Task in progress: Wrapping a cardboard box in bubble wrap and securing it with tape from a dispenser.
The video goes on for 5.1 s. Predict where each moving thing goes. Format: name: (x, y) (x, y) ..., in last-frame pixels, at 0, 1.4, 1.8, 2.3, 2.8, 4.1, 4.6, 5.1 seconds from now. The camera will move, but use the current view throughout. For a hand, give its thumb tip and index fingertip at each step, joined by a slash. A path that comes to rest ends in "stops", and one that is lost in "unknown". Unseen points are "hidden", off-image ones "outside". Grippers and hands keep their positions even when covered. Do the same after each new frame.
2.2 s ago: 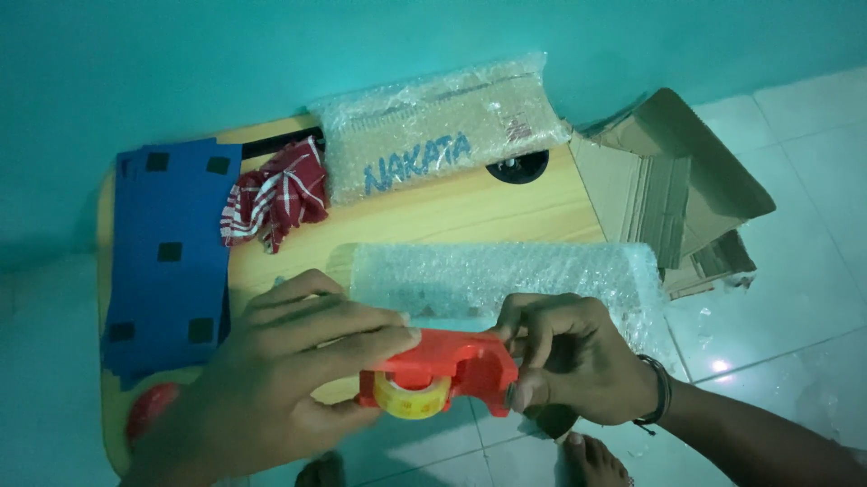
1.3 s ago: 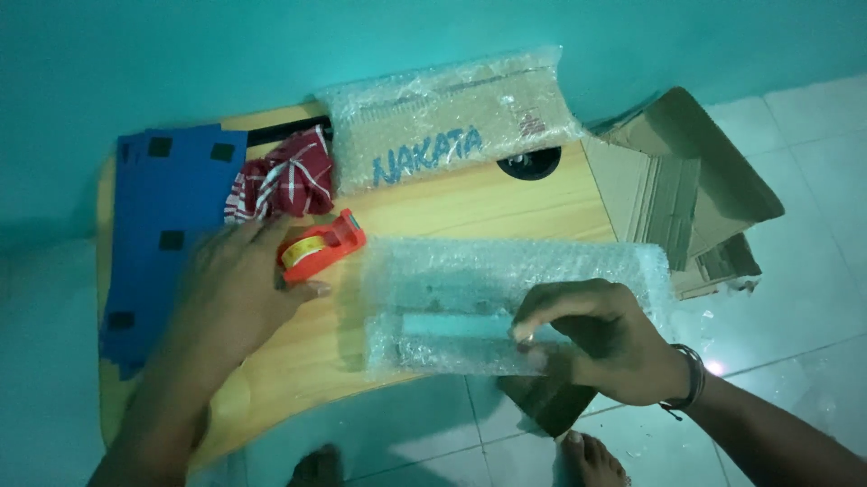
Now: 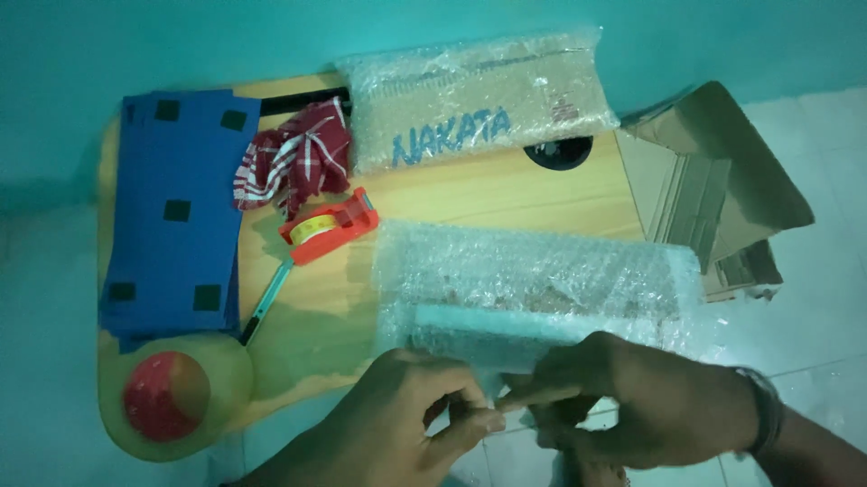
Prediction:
red tape dispenser: (329, 227) (329, 227) (329, 227) (329, 227) (329, 227) (449, 270) (456, 277) (414, 274)
left hand: (492, 429)/(473, 428) (408, 368)/(432, 333) (418, 358)/(436, 338) (413, 348)/(425, 322) (416, 355)/(429, 333) (390, 301)/(408, 241) (381, 307)/(406, 237) (368, 306)/(376, 234)
right hand: (560, 443)/(508, 417) (455, 382)/(441, 293) (452, 376)/(433, 293) (451, 376)/(430, 294) (448, 372)/(429, 295) (486, 317)/(499, 281) (541, 316)/(566, 318) (590, 300)/(591, 303)

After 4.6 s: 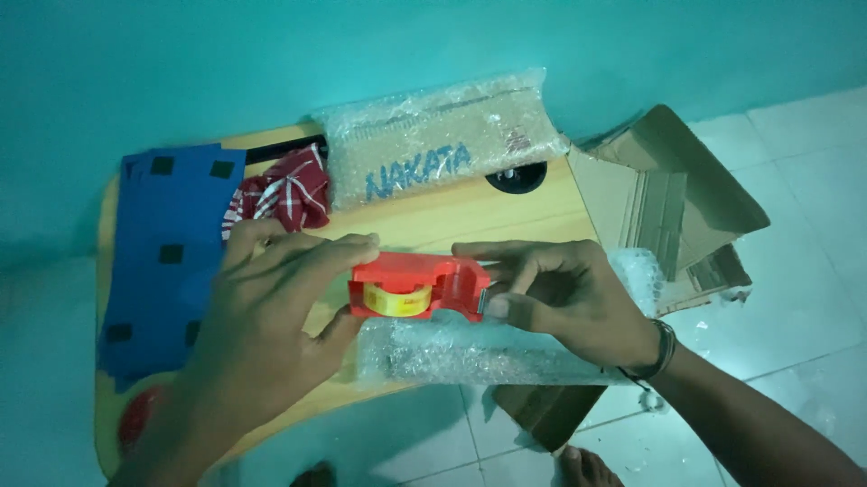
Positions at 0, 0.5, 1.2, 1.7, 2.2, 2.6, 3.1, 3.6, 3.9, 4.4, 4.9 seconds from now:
red tape dispenser: (419, 287) (386, 289) (330, 258) stops
plain box in bubble wrap: (504, 331) (504, 331) (504, 331) (504, 331) (504, 331) (504, 331) (504, 331) (536, 310) (545, 308) (526, 307) (511, 306)
left hand: (353, 319)/(368, 252) (344, 323)/(346, 254) (347, 302)/(315, 218) (506, 317)/(493, 317) (495, 338)/(499, 306) (524, 416)/(494, 332) (516, 411)/(501, 343) (501, 366)/(513, 344) (496, 342)/(506, 331) (498, 374)/(495, 348) (500, 400)/(491, 340)
right hand: (500, 318)/(522, 317) (540, 298)/(543, 301) (529, 322)/(516, 294) (540, 339)/(517, 319) (543, 344)/(532, 261) (533, 361)/(520, 299) (528, 361)/(496, 310) (524, 358)/(497, 307) (525, 361)/(499, 309) (527, 362)/(497, 309) (527, 365)/(494, 316)

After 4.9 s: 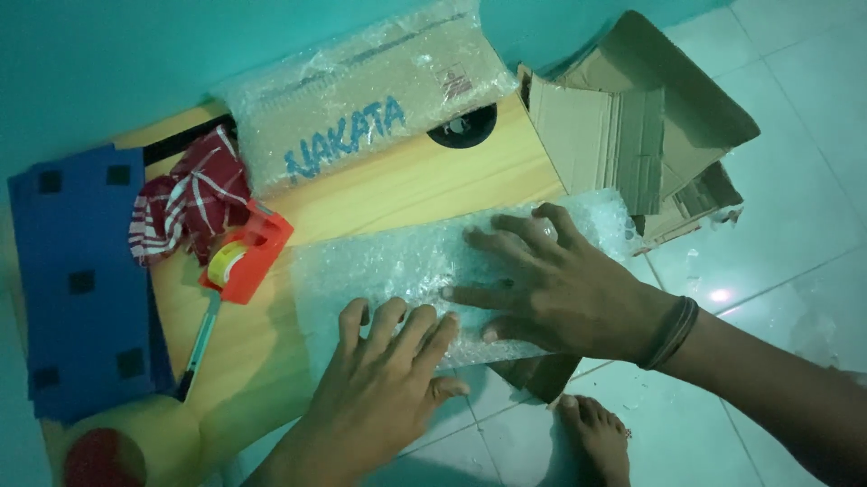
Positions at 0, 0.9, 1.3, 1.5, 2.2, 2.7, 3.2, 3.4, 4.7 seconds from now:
red tape dispenser: (247, 253) (247, 253) (247, 253) (221, 250) (309, 274) (347, 270) (338, 288) stops
left hand: (465, 382)/(450, 318) (226, 321)/(173, 252) (236, 296)/(190, 237) (220, 284)/(190, 238) (300, 321)/(298, 270) (313, 315)/(320, 262) (322, 324)/(343, 264) (326, 323)/(351, 268) (310, 330)/(294, 237)
right hand: (493, 339)/(451, 291) (494, 287)/(471, 266) (498, 272)/(489, 253) (495, 279)/(483, 251) (397, 289)/(394, 271) (455, 278)/(451, 282) (454, 304)/(463, 315) (446, 300)/(454, 299) (466, 309)/(505, 303)

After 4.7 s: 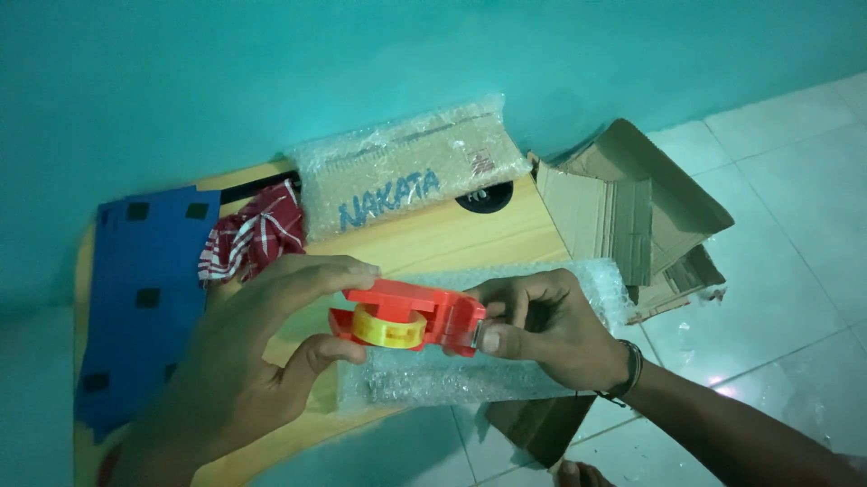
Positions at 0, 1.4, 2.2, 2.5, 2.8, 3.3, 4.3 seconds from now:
red tape dispenser: (408, 317) (271, 264) (290, 279) stops
left hand: (362, 355)/(360, 275) (250, 300)/(227, 255) (546, 356)/(557, 341) (534, 341)/(544, 330) (532, 352)/(535, 347) (538, 358)/(548, 319) (510, 366)/(531, 326)
right hand: (490, 347)/(524, 345) (584, 324)/(568, 310) (600, 396)/(557, 361) (595, 390)/(563, 382) (600, 344)/(580, 366) (601, 317)/(580, 347) (566, 381)/(521, 358)

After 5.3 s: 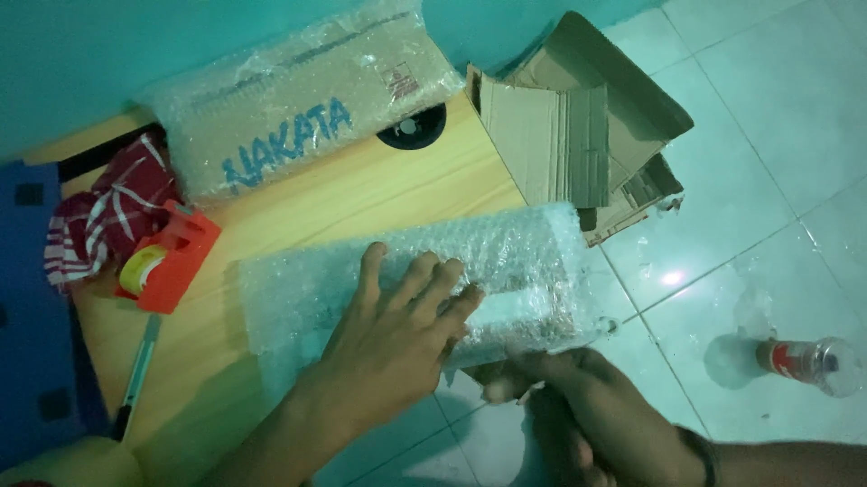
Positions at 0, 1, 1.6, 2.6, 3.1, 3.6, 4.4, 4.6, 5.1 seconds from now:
red tape dispenser: (169, 260) (169, 260) (169, 260) (324, 318) (307, 318) (309, 333) (330, 355) (277, 326) (136, 243)
left hand: (449, 338)/(471, 291) (413, 321)/(436, 251) (186, 317)/(78, 250) (288, 377)/(312, 323) (250, 359)/(270, 291) (261, 365)/(265, 297) (257, 375)/(295, 311) (241, 352)/(237, 273) (129, 278)/(92, 222)
right hand: (535, 346)/(505, 402) (512, 361)/(472, 310) (490, 382)/(508, 364) (382, 369)/(381, 329) (428, 343)/(448, 345) (410, 352)/(446, 342) (435, 351)/(463, 339) (452, 356)/(485, 337) (570, 247)/(569, 235)

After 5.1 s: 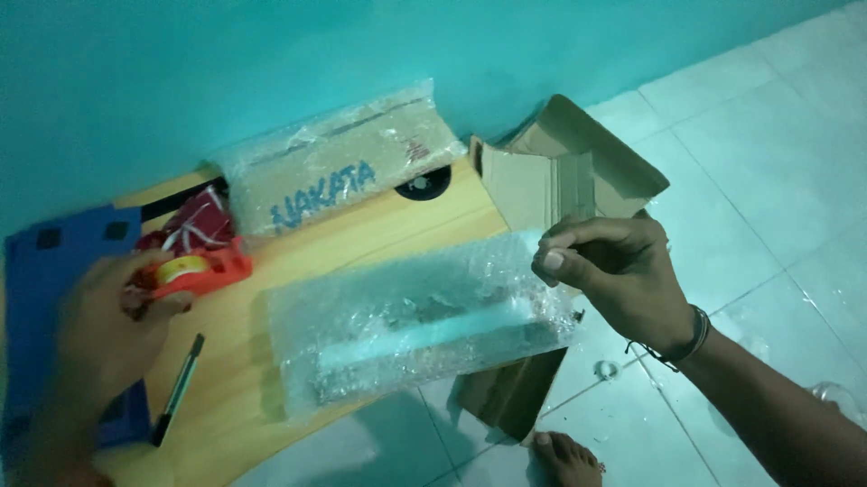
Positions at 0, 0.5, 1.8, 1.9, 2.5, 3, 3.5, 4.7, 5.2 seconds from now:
plain box in bubble wrap: (420, 325) (420, 325) (420, 325) (420, 325) (420, 325) (420, 325) (420, 325) (428, 321) (436, 339)
left hand: (181, 305)/(157, 258) (172, 310)/(150, 262) (511, 325)/(529, 282) (511, 324)/(528, 284) (511, 322)/(514, 287) (508, 323)/(500, 297) (508, 324)/(492, 310) (367, 304)/(361, 252) (361, 385)/(355, 329)
right hand: (552, 265)/(550, 254) (566, 294)/(578, 198) (569, 308)/(568, 262) (564, 303)/(565, 266) (561, 318)/(552, 288) (548, 318)/(529, 297) (541, 325)/(527, 311) (549, 345)/(536, 352) (567, 331)/(548, 321)

